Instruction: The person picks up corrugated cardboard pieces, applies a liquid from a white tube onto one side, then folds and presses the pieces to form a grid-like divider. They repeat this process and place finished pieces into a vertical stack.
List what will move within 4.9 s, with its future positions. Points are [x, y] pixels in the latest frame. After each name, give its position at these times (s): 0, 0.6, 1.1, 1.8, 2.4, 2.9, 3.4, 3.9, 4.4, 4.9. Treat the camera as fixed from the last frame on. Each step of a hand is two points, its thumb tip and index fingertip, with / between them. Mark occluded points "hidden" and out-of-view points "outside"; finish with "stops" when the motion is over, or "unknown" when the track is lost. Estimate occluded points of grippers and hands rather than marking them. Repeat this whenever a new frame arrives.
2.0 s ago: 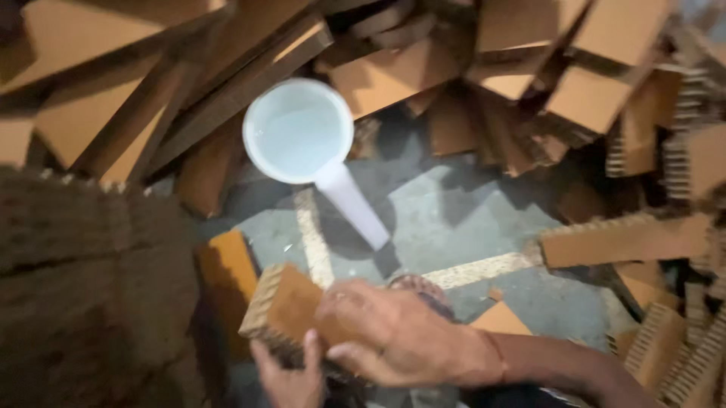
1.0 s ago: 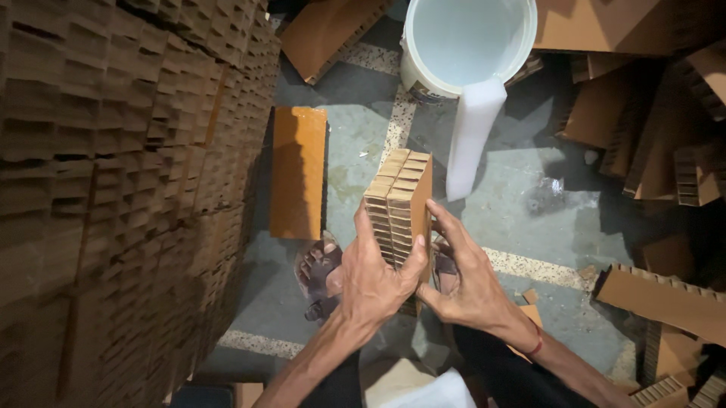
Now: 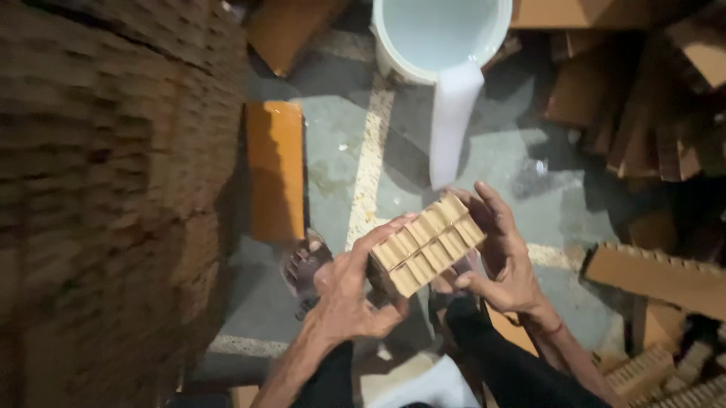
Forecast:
double-layer honeycomb cardboard block: [428, 245] [438, 277] [435, 278] [434, 274] [360, 201] [352, 198] [351, 200] [352, 199] stops
left hand: [408, 293]/[390, 225] [413, 315]/[416, 249] [418, 318]/[412, 251] [416, 316]/[407, 248] [334, 189]/[316, 170] [325, 182]/[309, 166] [328, 183]/[304, 169] [328, 184]/[306, 169] [327, 184]/[308, 169] [336, 198]/[308, 169]
right hand: [454, 281]/[478, 183] [456, 294]/[452, 234] [458, 303]/[450, 237] [459, 298]/[449, 235] [459, 243]/[427, 212] [434, 247]/[415, 230] [430, 248]/[417, 225] [427, 249]/[416, 221] [429, 250]/[418, 220] [436, 254]/[414, 227]

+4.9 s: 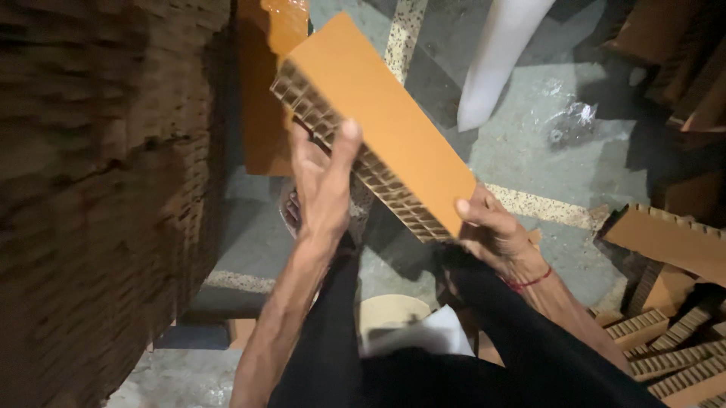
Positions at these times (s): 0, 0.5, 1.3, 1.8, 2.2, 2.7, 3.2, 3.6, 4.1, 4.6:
double-layer honeycomb cardboard block: [374, 134] [379, 137] [435, 183] [434, 189] [432, 186] [418, 182] [415, 183] [414, 184] [414, 184] [427, 167]
left hand: [354, 133]/[318, 93] [385, 167]/[360, 112] [438, 221]/[399, 129] [436, 223]/[400, 132] [437, 213]/[399, 129] [459, 181]/[380, 99] [443, 172]/[384, 104] [443, 172]/[387, 108] [438, 174]/[386, 107] [447, 191]/[404, 108]
right hand: [460, 207]/[435, 174] [473, 201]/[467, 182] [451, 201]/[467, 121] [445, 200]/[457, 132] [439, 206]/[458, 133] [415, 211]/[446, 140] [414, 209]/[444, 140] [413, 216]/[442, 141] [414, 213]/[444, 138] [492, 184]/[486, 105]

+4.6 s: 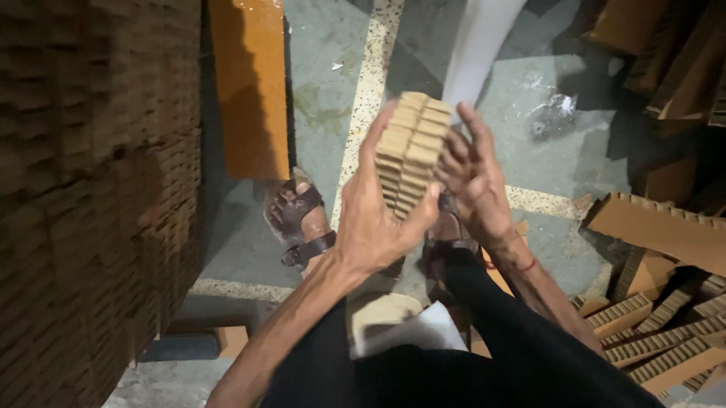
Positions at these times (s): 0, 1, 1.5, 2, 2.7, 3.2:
double-layer honeycomb cardboard block: [408, 164] [466, 195] [468, 197] [370, 159] [341, 144] [338, 142]
left hand: [429, 188]/[382, 104] [470, 260]/[448, 161] [468, 261]/[448, 164] [361, 134]/[327, 89] [296, 94]/[284, 70] [292, 96]/[283, 70]
right hand: [474, 179]/[465, 98] [567, 133]/[464, 150] [567, 129]/[466, 158] [483, 142]/[415, 117] [427, 204]/[401, 179] [423, 206]/[400, 166]

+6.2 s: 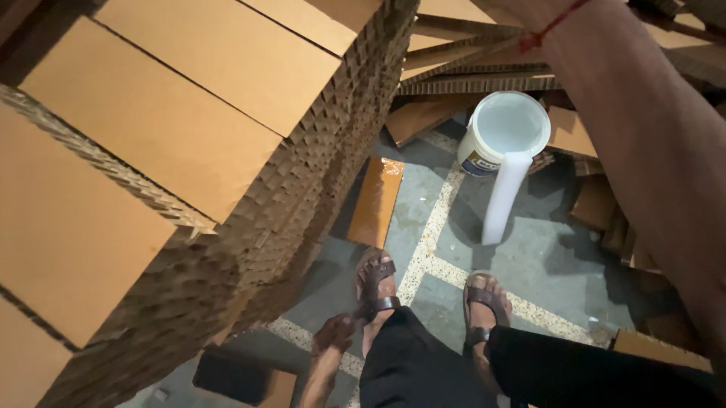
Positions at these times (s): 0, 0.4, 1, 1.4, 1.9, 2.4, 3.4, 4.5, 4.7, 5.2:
glossy orange honeycomb cardboard piece: [375, 202] [375, 202] [375, 202] [375, 202] [375, 202] [375, 202] [375, 202] [424, 203] [440, 204] [463, 208]
plain tan honeycomb cardboard piece: hidden hidden outside outside [549, 401] [578, 257] [467, 213] [491, 226] [486, 215] [492, 207]
left hand: [346, 324]/[348, 317] [342, 320]/[344, 316] [364, 319]/[362, 317] [354, 315]/[352, 313] [350, 315]/[348, 313] [338, 326]/[339, 318] [393, 244]/[384, 238] [416, 218]/[428, 222] [442, 231]/[437, 213] [468, 240]/[452, 214]

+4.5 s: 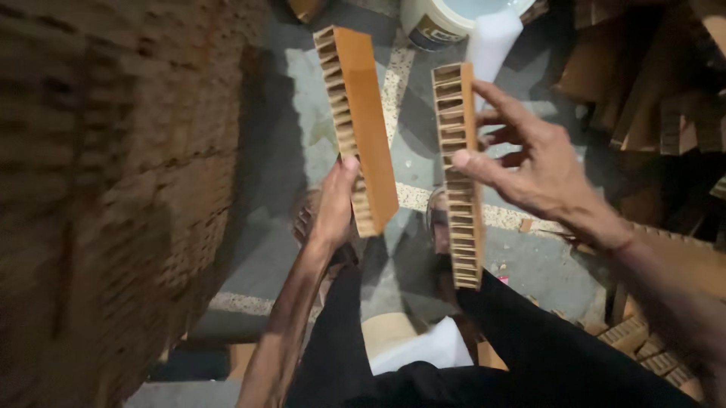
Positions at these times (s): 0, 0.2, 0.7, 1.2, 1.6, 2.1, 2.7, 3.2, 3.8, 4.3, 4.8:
glossy orange honeycomb cardboard piece: [356, 134] [378, 141] [414, 142] [422, 145] [423, 149] [420, 152] [419, 155] [414, 153] [388, 143] stops
plain tan honeycomb cardboard piece: [458, 176] [450, 159] [458, 142] [450, 145] [447, 150] [443, 153] [443, 155] [439, 153] [411, 140] stops
left hand: [349, 160]/[369, 151] [388, 182]/[378, 145] [426, 193]/[400, 144] [431, 195]/[403, 143] [432, 198]/[405, 146] [430, 199]/[403, 147] [429, 200]/[405, 149] [426, 197]/[403, 150] [405, 177]/[380, 139] [405, 176]/[379, 142] [408, 186]/[381, 146]
right hand: [463, 164]/[477, 84] [451, 146]/[467, 83] [467, 122]/[468, 79] [457, 131]/[462, 85] [453, 135]/[460, 88] [451, 137]/[457, 94] [447, 141]/[455, 96] [446, 136]/[447, 93] [420, 225]/[420, 157] [416, 224]/[420, 161] [418, 231]/[423, 155]

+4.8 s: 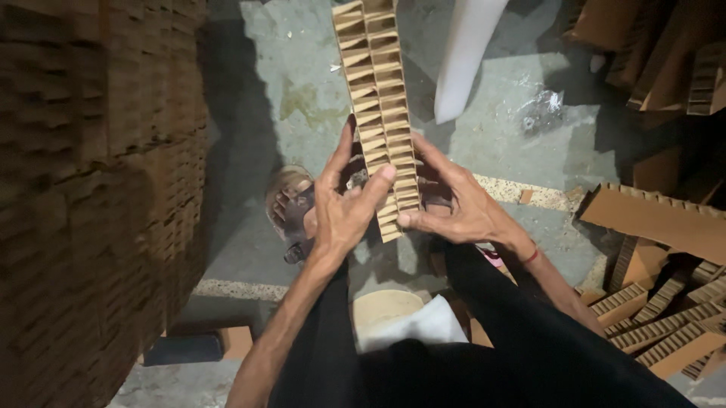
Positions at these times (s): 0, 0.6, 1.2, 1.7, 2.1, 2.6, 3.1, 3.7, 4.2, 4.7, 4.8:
glossy orange honeycomb cardboard piece: [365, 121] [400, 139] [408, 119] [400, 123] [400, 122] [418, 137] [444, 160] [447, 159] [444, 159] [378, 107] [328, 81]
plain tan honeycomb cardboard piece: [395, 117] [431, 139] [434, 123] [424, 126] [424, 126] [446, 145] [472, 171] [474, 172] [471, 172] [439, 117] [414, 82]
left hand: [389, 171]/[358, 121] [414, 194]/[378, 127] [432, 201]/[382, 119] [419, 188]/[373, 122] [418, 190]/[373, 123] [419, 208]/[393, 138] [430, 229]/[415, 156] [429, 231]/[416, 157] [426, 229]/[414, 157] [425, 189]/[394, 109] [412, 160]/[373, 71]
right hand: [401, 223]/[407, 131] [423, 171]/[436, 93] [413, 163]/[447, 87] [403, 171]/[437, 93] [402, 169]/[439, 95] [483, 146]/[476, 80] [519, 152]/[481, 119] [514, 154]/[490, 117] [512, 154]/[486, 122] [548, 155]/[524, 68] [587, 176]/[578, 42]

